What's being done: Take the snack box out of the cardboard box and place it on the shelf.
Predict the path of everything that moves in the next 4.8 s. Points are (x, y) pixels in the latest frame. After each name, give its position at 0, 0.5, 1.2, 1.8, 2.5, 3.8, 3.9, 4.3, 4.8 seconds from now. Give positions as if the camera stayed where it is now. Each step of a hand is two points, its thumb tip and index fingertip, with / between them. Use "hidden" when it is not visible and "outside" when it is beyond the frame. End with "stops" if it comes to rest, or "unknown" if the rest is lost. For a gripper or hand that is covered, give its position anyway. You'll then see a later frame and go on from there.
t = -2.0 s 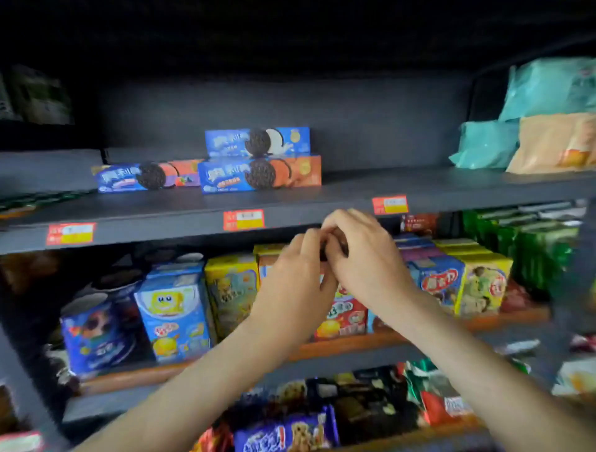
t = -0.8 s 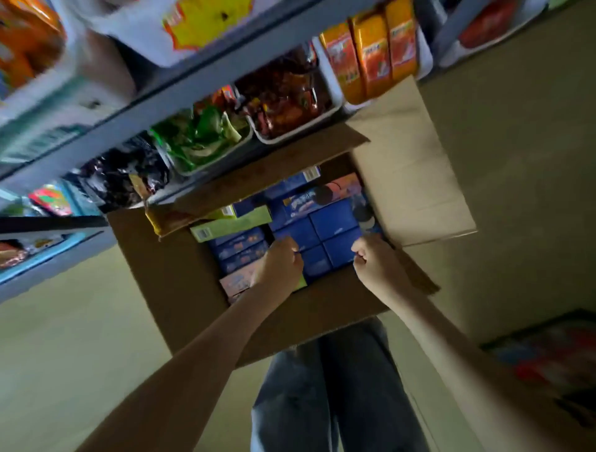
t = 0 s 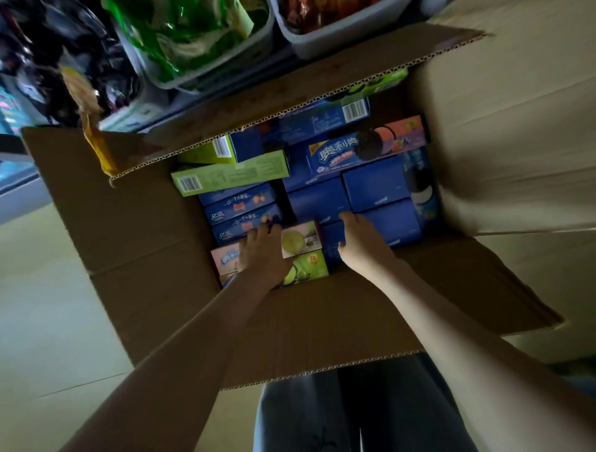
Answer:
blue and pink Oreo box: (367, 145) (367, 145) (407, 154) hidden hidden hidden hidden hidden hidden
left hand: (289, 255)/(276, 222) (309, 206)/(299, 183) (357, 203)/(359, 81) unknown
right hand: (340, 239)/(341, 208) (359, 199)/(359, 146) (357, 197)/(345, 116) unknown

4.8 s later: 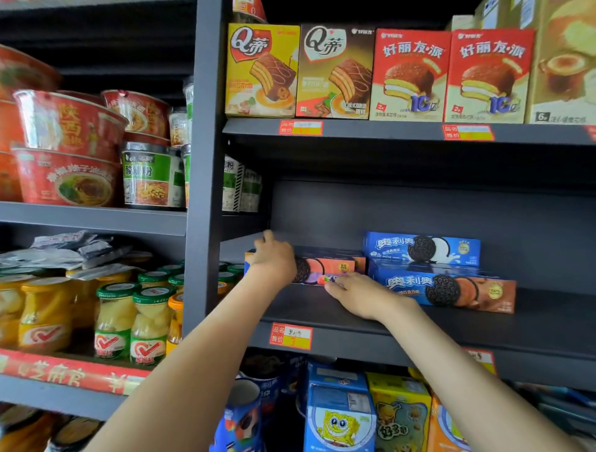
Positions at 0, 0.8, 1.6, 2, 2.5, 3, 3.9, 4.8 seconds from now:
left hand: (280, 262)/(282, 246) (279, 274)/(278, 262) outside outside outside unknown
right hand: (325, 280)/(332, 277) (326, 279)/(332, 286) outside outside unknown

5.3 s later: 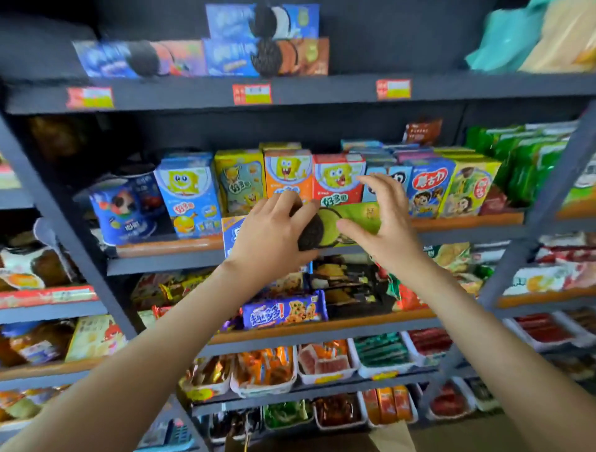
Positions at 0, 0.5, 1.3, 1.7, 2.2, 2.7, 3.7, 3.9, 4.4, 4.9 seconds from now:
blue and green Oreo box: (307, 231) (289, 40) outside (275, 31) (267, 54) (252, 57) (130, 10) (136, 21) (147, 21) (141, 12)
left hand: (316, 251)/(310, 202) (306, 68)/outside (223, 22)/(231, 3) (231, 43)/(222, 12) (224, 59)/(228, 43) (219, 69)/(220, 54) (113, 36)/(130, 14) (125, 35)/(142, 25) (139, 36)/(152, 30) (135, 22)/(145, 26)
right hand: (336, 220)/(354, 180) (335, 19)/(346, 16) outside/(320, 2) (315, 5)/(320, 23) (305, 55)/(313, 52) (290, 51)/(302, 38) (172, 2)/outside (177, 15)/(194, 1) (188, 23)/(184, 31) (174, 10)/(176, 16)

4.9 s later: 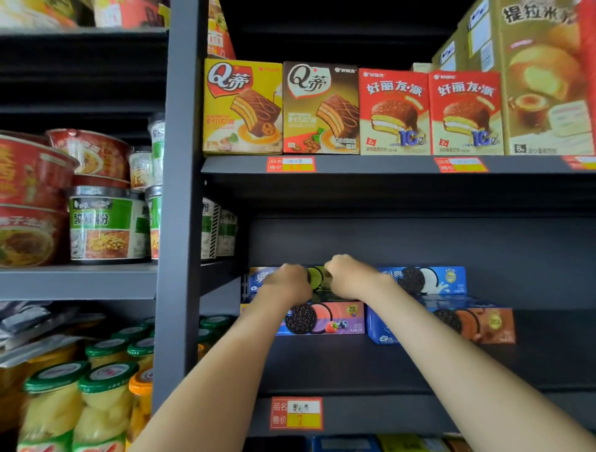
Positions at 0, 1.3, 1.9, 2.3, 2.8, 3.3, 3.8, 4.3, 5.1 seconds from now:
blue and green Oreo box: (309, 278) hidden hidden hidden hidden hidden hidden hidden (316, 289)

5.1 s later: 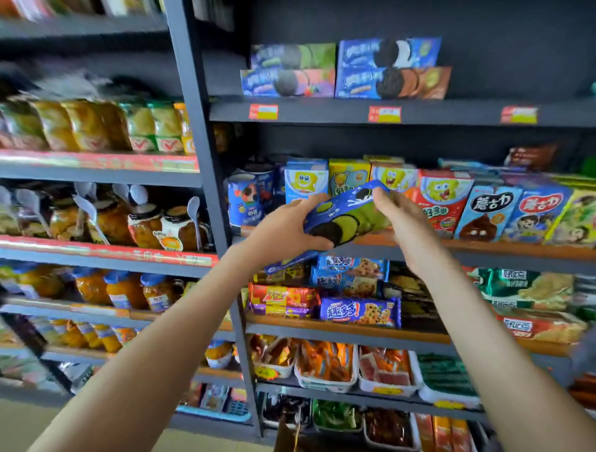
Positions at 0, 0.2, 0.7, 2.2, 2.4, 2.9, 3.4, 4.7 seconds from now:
blue and green Oreo box: (326, 228) (328, 196) (341, 84) (294, 57) (295, 57) (293, 56) (287, 61) (287, 61)
left hand: (333, 243)/(328, 192) (331, 209)/(334, 163) (336, 119)/(339, 109) (276, 55)/(283, 53) (276, 62)/(287, 56) (278, 64)/(283, 53) (317, 34)/(322, 31) outside
right hand: (370, 187)/(366, 189) (376, 158)/(371, 158) (397, 43)/(387, 62) (318, 41)/(314, 38) (325, 38)/(319, 33) (318, 40)/(312, 34) (332, 33)/(330, 28) outside

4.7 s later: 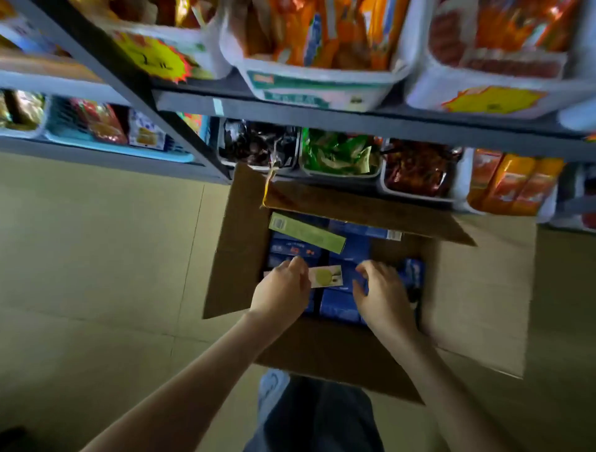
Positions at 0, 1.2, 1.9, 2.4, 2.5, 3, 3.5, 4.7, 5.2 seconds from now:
slim light green Oreo Thins box: (306, 233) (292, 277) hidden hidden hidden hidden hidden (359, 296) (364, 297)
left hand: (305, 265)/(305, 267) (311, 325)/(316, 259) unknown
right hand: (354, 278)/(356, 264) (316, 289)/(324, 280) unknown

